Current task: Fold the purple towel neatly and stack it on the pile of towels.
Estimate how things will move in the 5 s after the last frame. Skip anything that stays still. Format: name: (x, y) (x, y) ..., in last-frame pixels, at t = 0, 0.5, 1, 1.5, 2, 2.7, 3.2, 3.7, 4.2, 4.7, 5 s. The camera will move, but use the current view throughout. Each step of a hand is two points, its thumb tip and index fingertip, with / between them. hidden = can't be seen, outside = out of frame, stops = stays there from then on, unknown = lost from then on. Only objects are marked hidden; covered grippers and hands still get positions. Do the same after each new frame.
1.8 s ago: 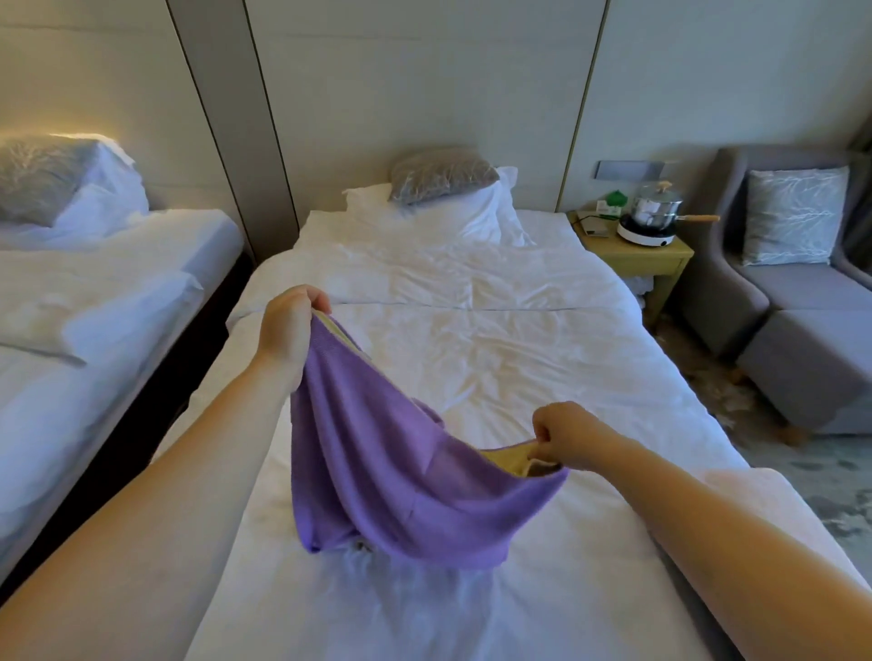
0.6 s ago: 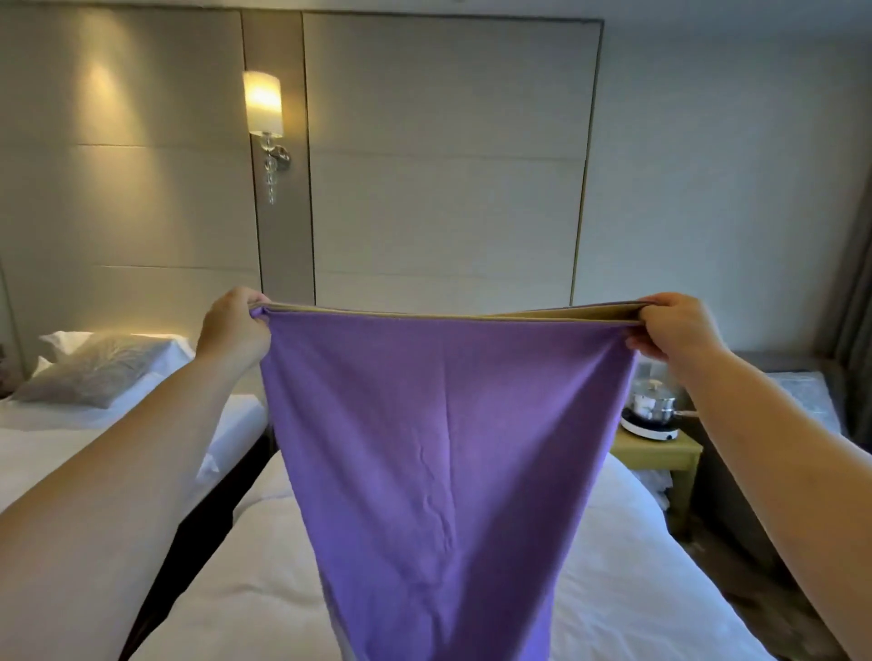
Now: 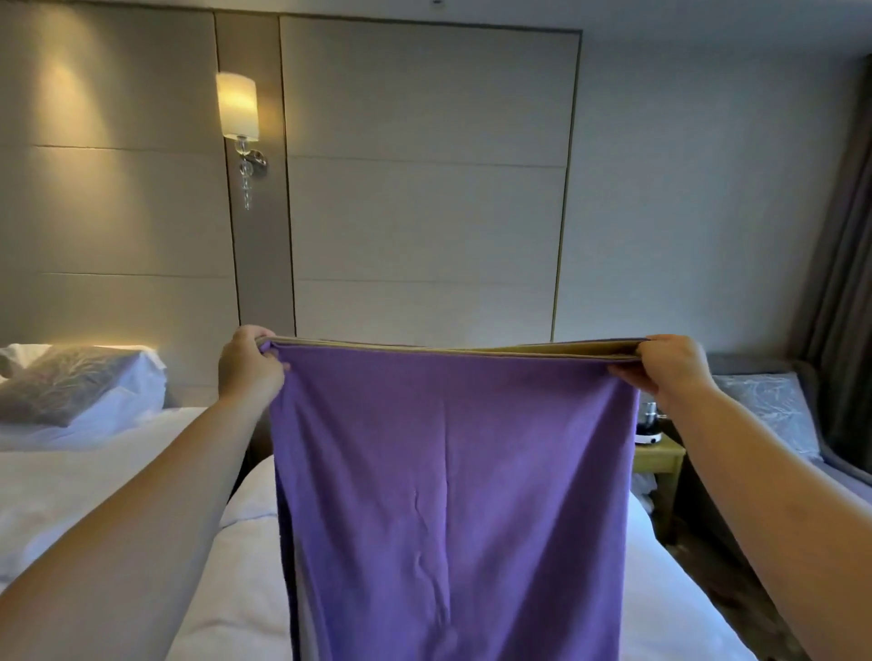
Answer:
purple towel: (452, 504) (439, 628) (440, 498) (435, 418) (433, 613) outside outside outside outside outside outside
left hand: (273, 356)/(274, 339) (306, 473)/(315, 473) (333, 360)/(336, 352) (323, 326)/(326, 315) outside/(269, 654) outside outside outside outside (367, 581)/(346, 577) (402, 596)/(406, 593)
right hand: (633, 356)/(629, 346) (573, 475)/(554, 463) (540, 371)/(530, 359) (561, 347)/(553, 333) outside outside outside outside outside (471, 612)/(473, 594) (458, 590)/(448, 563)

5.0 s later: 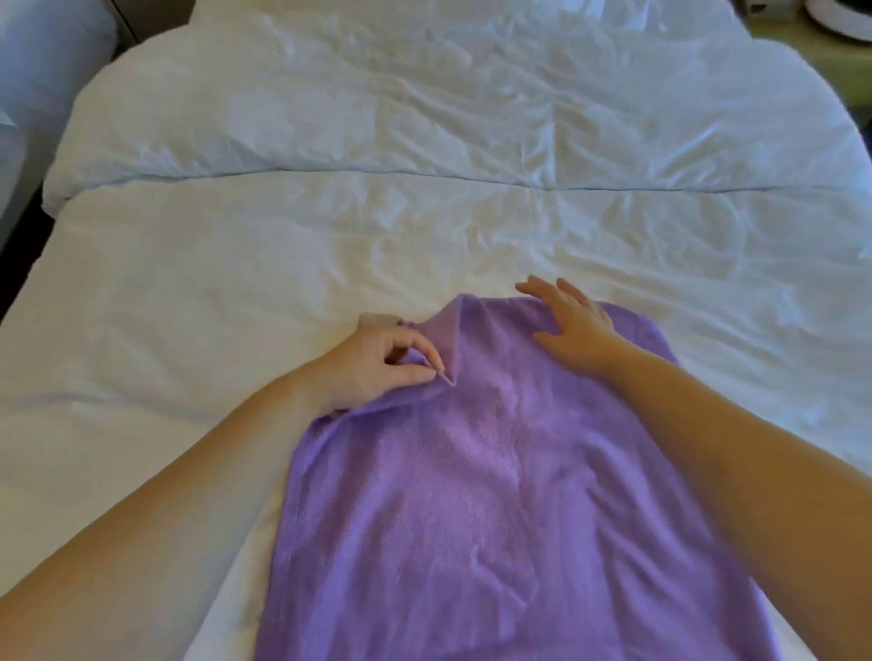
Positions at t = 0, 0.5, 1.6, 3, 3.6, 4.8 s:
purple towel: (511, 504) (503, 510) (509, 506) (501, 479) (504, 488) (472, 486)
left hand: (431, 371)/(440, 370) (394, 319)/(373, 308) (317, 333)/(297, 335) (306, 291)/(302, 306) (467, 324)/(455, 284) (546, 307)/(535, 319)
right hand: (538, 334)/(519, 284) (442, 330)/(437, 311) (421, 370)/(430, 369) (445, 312)/(445, 295) (577, 331)/(599, 315) (657, 314)/(646, 310)

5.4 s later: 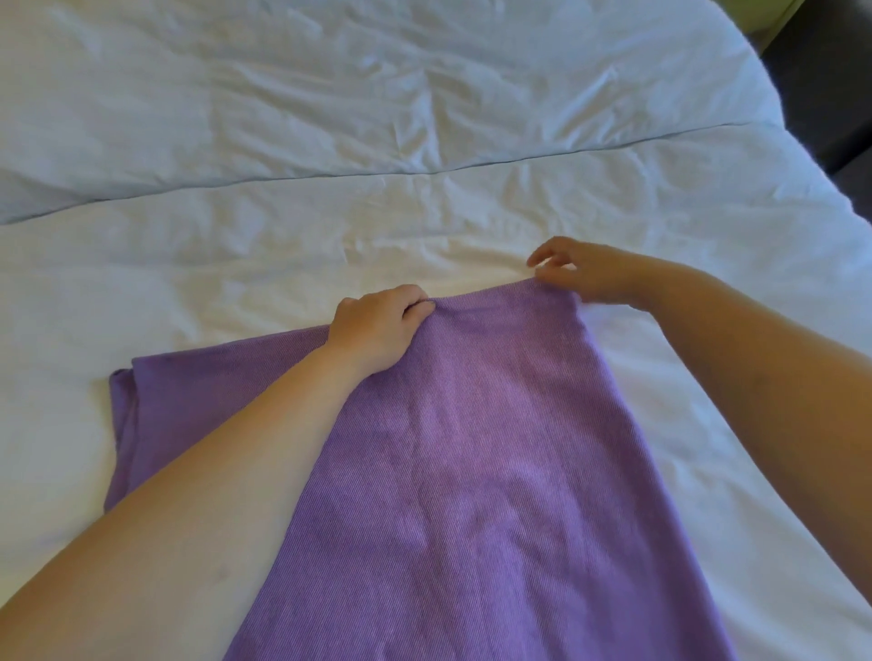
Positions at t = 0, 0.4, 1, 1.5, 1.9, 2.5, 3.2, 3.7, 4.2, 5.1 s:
purple towel: (429, 497) (427, 504) (453, 505) (445, 489) (433, 487) (440, 557) (440, 557) (440, 557) (440, 557) (425, 519)
left hand: (428, 294)/(427, 312) (311, 333)/(289, 338) (163, 366)/(166, 381) (150, 327)/(154, 354) (125, 320)/(130, 356) (217, 458)/(186, 415) outside outside outside unknown
right hand: (537, 272)/(530, 273) (556, 274)/(564, 277) (455, 309)/(467, 304) (468, 293)/(485, 282) (531, 250)/(537, 254) (558, 383)/(586, 344) outside outside outside outside

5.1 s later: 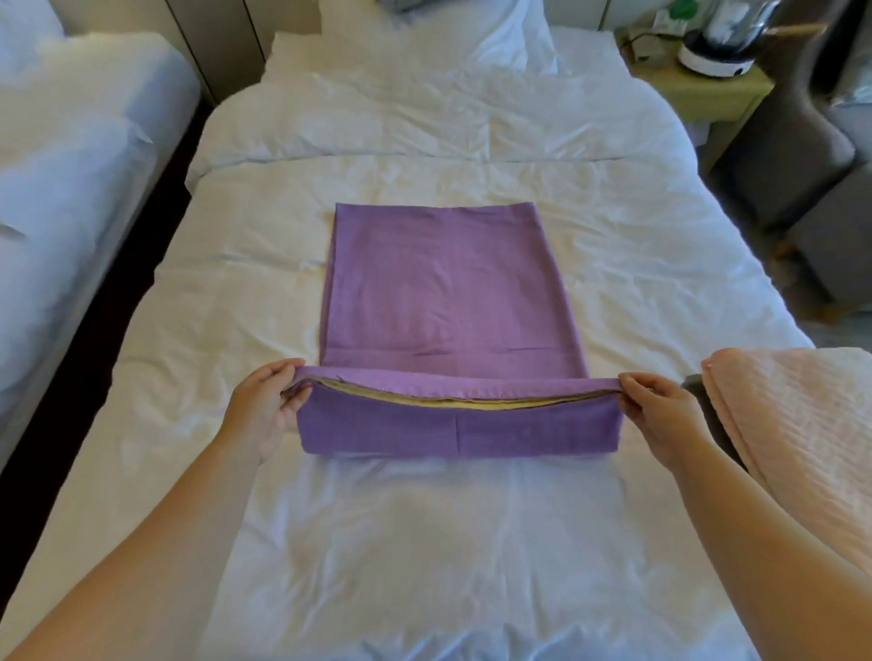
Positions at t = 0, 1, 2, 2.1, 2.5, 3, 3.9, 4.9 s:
purple towel: (452, 341) (451, 342) (451, 297) (451, 294) (450, 285) (452, 290) (449, 375) (458, 427)
left hand: (291, 368)/(300, 363) (327, 190)/(330, 196) (347, 329)/(324, 325) (352, 348)/(324, 341) (317, 332)/(320, 333) (336, 322)/(335, 328) (312, 450)/(311, 462) (319, 382)/(308, 375)
right hand: (621, 379)/(621, 378) (542, 198)/(540, 197) (563, 329)/(576, 319) (565, 342)/(580, 339) (584, 331)/(587, 330) (570, 332)/(583, 331) (600, 461)/(622, 455) (496, 439)/(502, 424)

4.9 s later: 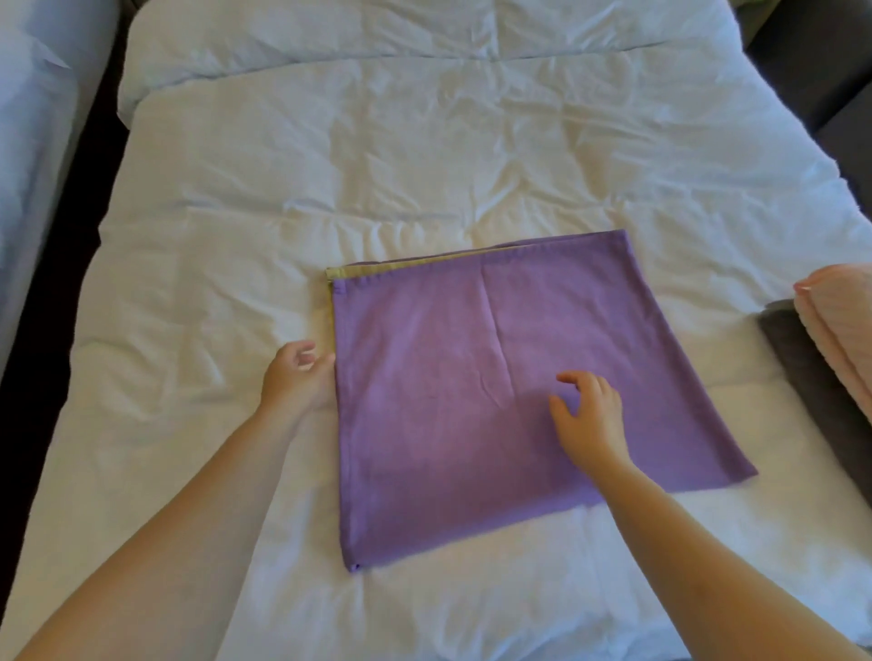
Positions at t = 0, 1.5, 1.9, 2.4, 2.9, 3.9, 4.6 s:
purple towel: (507, 388) (496, 374) (507, 386) (509, 372) (581, 365) (597, 362) (588, 363)
left hand: (331, 351)/(316, 343) (343, 270)/(318, 276) (364, 356)/(354, 347) (376, 380)/(367, 377) (571, 309)/(559, 324) (639, 505)/(601, 421) (575, 504)/(572, 477)
right hand: (556, 399)/(560, 380) (407, 261)/(414, 234) (415, 382)/(425, 355) (387, 477)/(406, 426) (554, 439)/(566, 394) (710, 444)/(726, 431) (704, 456)/(719, 431)

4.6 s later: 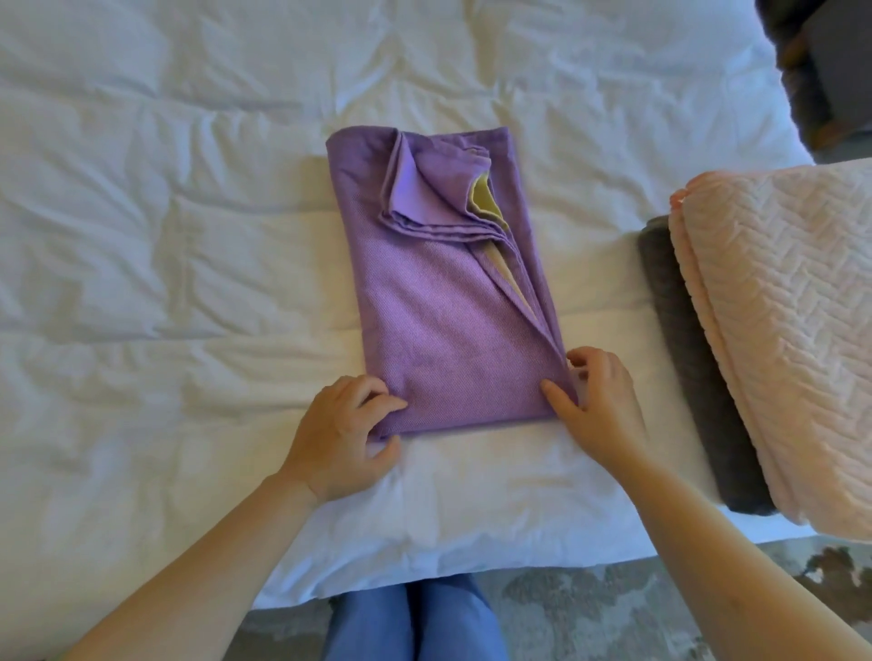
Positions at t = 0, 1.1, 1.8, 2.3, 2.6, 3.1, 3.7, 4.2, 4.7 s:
purple towel: (447, 286) (451, 285) (456, 285) (456, 285) (456, 285) (426, 307) (347, 324) (332, 314) (327, 321)
left hand: (393, 434)/(399, 407) (440, 176)/(449, 143) (420, 195)/(403, 156) (413, 275)/(394, 233) (411, 335)/(377, 285) (346, 373)/(322, 376) (190, 358)/(195, 367) (203, 366)/(168, 379) (228, 392)/(219, 417)
right hand: (545, 384)/(567, 359) (451, 189)/(480, 177) (476, 158)/(517, 108) (478, 223)/(479, 188) (517, 294)/(545, 259) (497, 419)/(510, 418) (427, 402)/(433, 385) (480, 274)/(461, 244) (500, 276)/(489, 265)

